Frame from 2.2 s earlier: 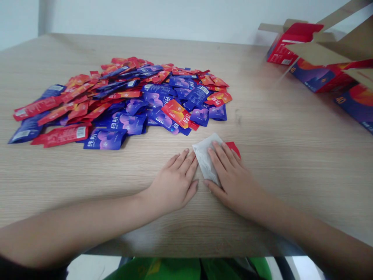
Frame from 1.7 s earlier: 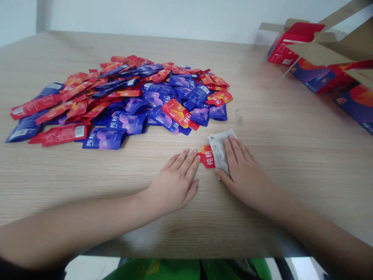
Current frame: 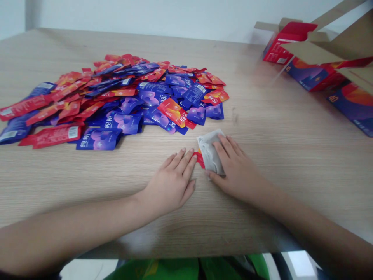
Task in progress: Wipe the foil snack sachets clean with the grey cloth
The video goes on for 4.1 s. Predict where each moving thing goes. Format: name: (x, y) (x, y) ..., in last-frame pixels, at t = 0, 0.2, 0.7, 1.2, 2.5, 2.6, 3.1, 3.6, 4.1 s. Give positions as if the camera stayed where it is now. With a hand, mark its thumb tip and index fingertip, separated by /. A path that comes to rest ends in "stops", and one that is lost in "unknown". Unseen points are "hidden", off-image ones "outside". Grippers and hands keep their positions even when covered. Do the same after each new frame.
grey cloth: (211, 151) (203, 157) (208, 154) (215, 153) (208, 154) (202, 158) (214, 150) (205, 159) (218, 156)
red and orange foil sachet: (201, 159) (229, 152) (199, 158) (205, 157) (198, 158) (227, 152) (203, 157) (229, 152) (207, 157)
right hand: (206, 175)/(212, 147) (204, 178)/(207, 150) (207, 175)/(210, 146) (211, 173)/(217, 144) (206, 175)/(209, 148) (203, 179)/(204, 151) (210, 170)/(214, 147) (210, 178)/(208, 151) (217, 176)/(221, 149)

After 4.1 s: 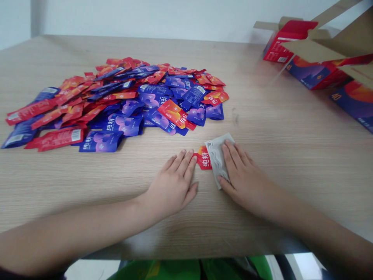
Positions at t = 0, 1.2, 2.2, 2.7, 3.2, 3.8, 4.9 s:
grey cloth: (219, 156) (207, 151) (201, 156) (211, 150) (219, 149) (221, 150) (219, 146)
red and orange foil sachet: (207, 158) (199, 158) (228, 151) (202, 158) (208, 156) (210, 155) (212, 158)
right hand: (219, 177)/(222, 149) (207, 173)/(207, 147) (203, 178)/(201, 149) (209, 170)/(214, 142) (213, 165)/(222, 139) (215, 167)/(224, 140) (234, 153)/(217, 140)

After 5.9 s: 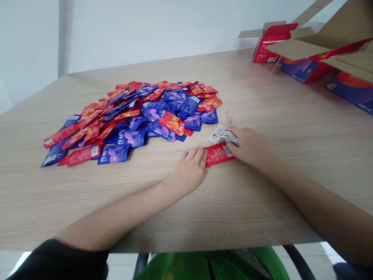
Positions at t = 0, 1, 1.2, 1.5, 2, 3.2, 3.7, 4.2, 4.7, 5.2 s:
grey cloth: (222, 136) (213, 148) (216, 148) (203, 147) (206, 143) (221, 140) (231, 135) (204, 147) (225, 143) (225, 147)
red and orange foil sachet: (219, 154) (207, 159) (209, 160) (230, 146) (205, 158) (213, 153) (218, 152) (211, 160) (214, 155) (211, 156)
left hand: (207, 167)/(207, 153) (209, 183)/(202, 161) (209, 183)/(203, 161) (209, 181)/(202, 161) (210, 181)/(201, 156) (212, 184)/(201, 155) (212, 186)/(205, 158) (211, 186)/(202, 161) (213, 187)/(203, 159) (211, 184)/(201, 158)
right hand: (229, 141)/(227, 135) (213, 164)/(215, 145) (216, 163)/(220, 144) (203, 159)/(204, 143) (210, 156)/(205, 141) (222, 150)/(215, 140) (237, 140)/(230, 138) (211, 155)/(198, 146) (226, 156)/(219, 143) (227, 160)/(219, 146)

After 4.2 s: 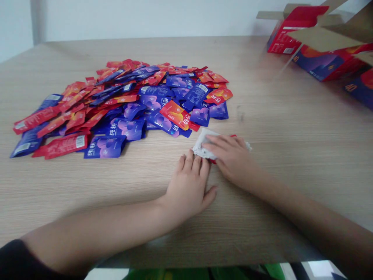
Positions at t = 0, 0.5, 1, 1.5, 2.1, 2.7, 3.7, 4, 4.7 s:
grey cloth: (211, 145) (234, 142) (233, 146) (220, 153) (222, 154) (235, 140) (222, 144) (237, 139) (230, 141)
red and orange foil sachet: (216, 159) (220, 155) (217, 155) (234, 144) (235, 144) (219, 152) (235, 139) (220, 150) (214, 153)
right hand: (219, 155)/(204, 143) (233, 156)/(226, 141) (235, 161)/(226, 144) (220, 174)/(207, 154) (223, 173)/(211, 152) (236, 154)/(229, 136) (218, 160)/(210, 141) (232, 156)/(224, 136) (227, 156)/(219, 138)

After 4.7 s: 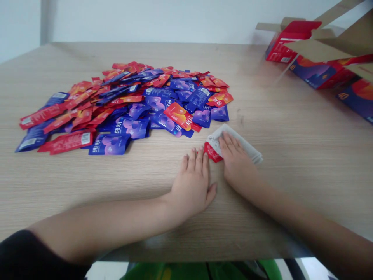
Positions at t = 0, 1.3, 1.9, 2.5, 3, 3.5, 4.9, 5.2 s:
grey cloth: (230, 142) (226, 144) (243, 142) (221, 144) (242, 133) (238, 137) stops
red and orange foil sachet: (214, 153) (209, 154) (221, 148) (231, 136) (222, 146) (220, 150) (228, 157) (227, 157)
left hand: (215, 183)/(207, 155) (214, 184)/(206, 156) (214, 184)/(206, 155) (214, 182)/(204, 156) (217, 173)/(203, 158) (213, 152)/(207, 143) (213, 166)/(213, 167) (225, 176)/(228, 159)
right hand: (227, 157)/(218, 139) (221, 157)/(212, 142) (238, 154)/(232, 136) (217, 160)/(207, 144) (245, 144)/(232, 130) (247, 143)/(237, 128) (242, 145)/(230, 142) (243, 144)/(232, 142)

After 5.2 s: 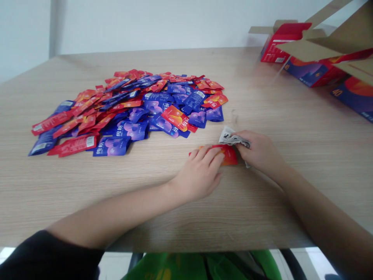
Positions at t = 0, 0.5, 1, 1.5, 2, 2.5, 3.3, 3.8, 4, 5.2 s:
grey cloth: (234, 138) (232, 139) (235, 139) (250, 128) (205, 151) (203, 152) (216, 146) (203, 151) (218, 143) (221, 142)
red and orange foil sachet: (223, 155) (218, 154) (218, 154) (218, 150) (221, 138) (224, 145) (207, 157) (223, 143) (206, 155) (208, 154)
left hand: (221, 174)/(224, 158) (228, 177)/(232, 160) (202, 181)/(200, 158) (203, 183)/(206, 161) (203, 185)/(202, 163) (200, 185)/(199, 168) (201, 185)/(201, 162) (199, 185)/(199, 166) (199, 184)/(200, 162) (199, 185)/(200, 162)
right hand: (239, 142)/(228, 141) (237, 142)/(227, 138) (239, 143)/(229, 138) (250, 132)/(242, 118) (207, 164)/(202, 147) (197, 169)/(191, 150) (212, 158)/(214, 138) (201, 166)/(198, 145) (214, 156)/(216, 136) (217, 152)/(221, 133)

